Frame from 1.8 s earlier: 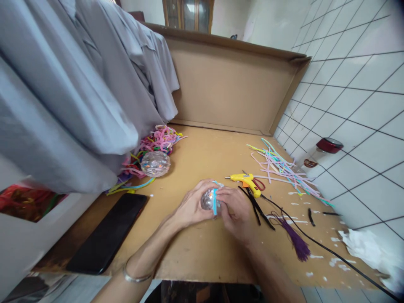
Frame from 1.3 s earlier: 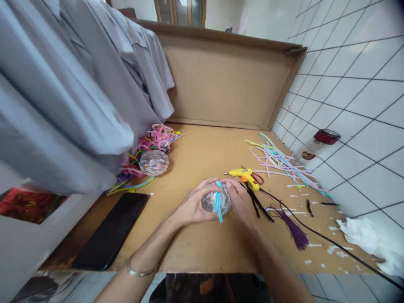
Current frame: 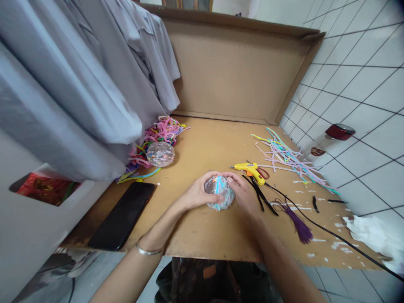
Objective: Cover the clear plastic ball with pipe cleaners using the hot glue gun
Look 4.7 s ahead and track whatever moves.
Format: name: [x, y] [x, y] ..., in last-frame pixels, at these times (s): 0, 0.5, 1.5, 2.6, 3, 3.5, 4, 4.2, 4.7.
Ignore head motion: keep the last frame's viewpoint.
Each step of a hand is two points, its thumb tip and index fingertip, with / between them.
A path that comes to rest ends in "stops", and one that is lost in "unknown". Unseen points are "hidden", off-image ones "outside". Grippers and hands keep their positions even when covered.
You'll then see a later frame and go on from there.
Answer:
clear plastic ball: [220, 193] [219, 191] [219, 190] [218, 190] [218, 189] [218, 190] [217, 188] stops
light blue pipe cleaner: [218, 189] [221, 185] [223, 187] [220, 183] [220, 183] [220, 184] [217, 183] [216, 181] [216, 179]
left hand: [223, 200]/[222, 177] [225, 196]/[222, 176] [228, 198]/[226, 178] [224, 195]/[222, 176] [224, 196]/[221, 176] [224, 197]/[223, 178] [222, 191]/[218, 174] [222, 188]/[217, 172] [223, 186]/[218, 173]
right hand: [226, 178]/[222, 177] [230, 179]/[227, 176] [225, 180]/[218, 171] [227, 182]/[221, 176] [226, 183]/[221, 185] [225, 184]/[222, 186] [239, 176]/[230, 177] [226, 182]/[225, 172] [215, 195]/[221, 170]

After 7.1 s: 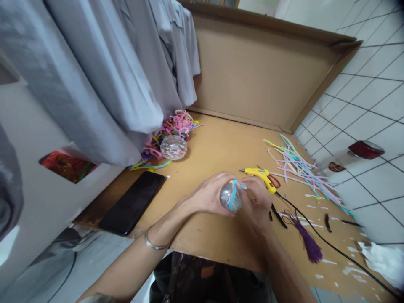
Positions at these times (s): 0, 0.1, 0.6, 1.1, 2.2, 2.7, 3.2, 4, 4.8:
clear plastic ball: [232, 196] [232, 196] [230, 192] [230, 189] [231, 192] [229, 190] stops
light blue pipe cleaner: [234, 194] [233, 193] [230, 188] [230, 188] [232, 190] [229, 188] [226, 183] stops
left hand: [233, 218]/[239, 184] [234, 217]/[238, 183] [232, 212]/[235, 178] [234, 210]/[233, 176] [233, 213]/[235, 178] [233, 208]/[233, 176] [233, 202]/[228, 172] [233, 202]/[227, 170] [235, 204]/[231, 172]
right hand: [239, 186]/[236, 189] [239, 186]/[237, 190] [251, 189]/[245, 192] [244, 184]/[243, 177] [240, 186]/[236, 187] [238, 186]/[232, 185] [239, 181]/[234, 179] [256, 178]/[265, 178] [260, 179]/[268, 176]

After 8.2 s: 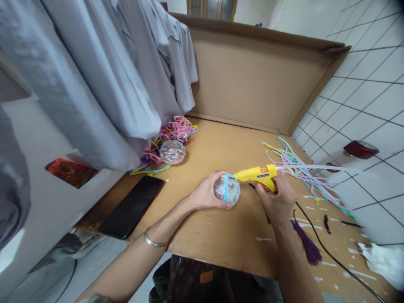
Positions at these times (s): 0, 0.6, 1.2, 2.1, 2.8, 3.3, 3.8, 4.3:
yellow hot glue gun: [259, 174] [258, 174] [258, 174] [259, 174] [258, 174] [264, 175] [264, 177] [264, 182]
right hand: [263, 182]/[266, 184] [261, 181]/[264, 184] [261, 182]/[264, 185] [262, 182]/[266, 185] [260, 181]/[264, 184] [262, 179]/[270, 179] [243, 182]/[241, 176] [238, 182]/[232, 183]

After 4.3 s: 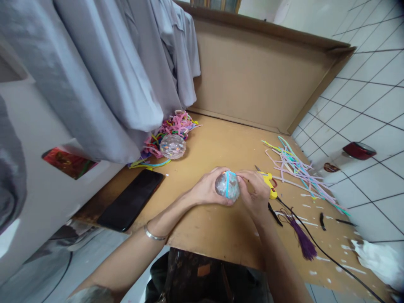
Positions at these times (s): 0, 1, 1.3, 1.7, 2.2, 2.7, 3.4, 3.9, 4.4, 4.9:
right hand: [239, 179]/[234, 179] [236, 186]/[232, 186] [235, 187]/[230, 188] [235, 187]/[230, 187] [235, 186]/[230, 186] [234, 186]/[230, 186] [235, 186]/[230, 187] [235, 185]/[231, 184] [238, 184]/[230, 180] [235, 186]/[228, 182]

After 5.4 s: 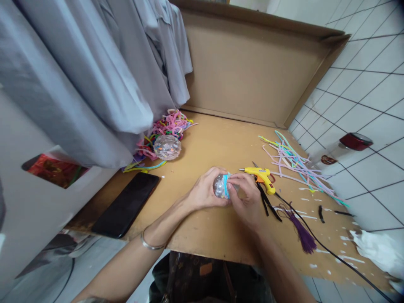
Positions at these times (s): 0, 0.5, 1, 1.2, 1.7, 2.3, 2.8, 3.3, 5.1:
right hand: [231, 184]/[225, 184] [225, 190]/[220, 184] [234, 188]/[224, 179] [233, 188]/[222, 182] [241, 184]/[227, 178] [229, 189]/[223, 182] [228, 190]/[222, 183] [246, 182]/[237, 177] [317, 116]/[311, 119]

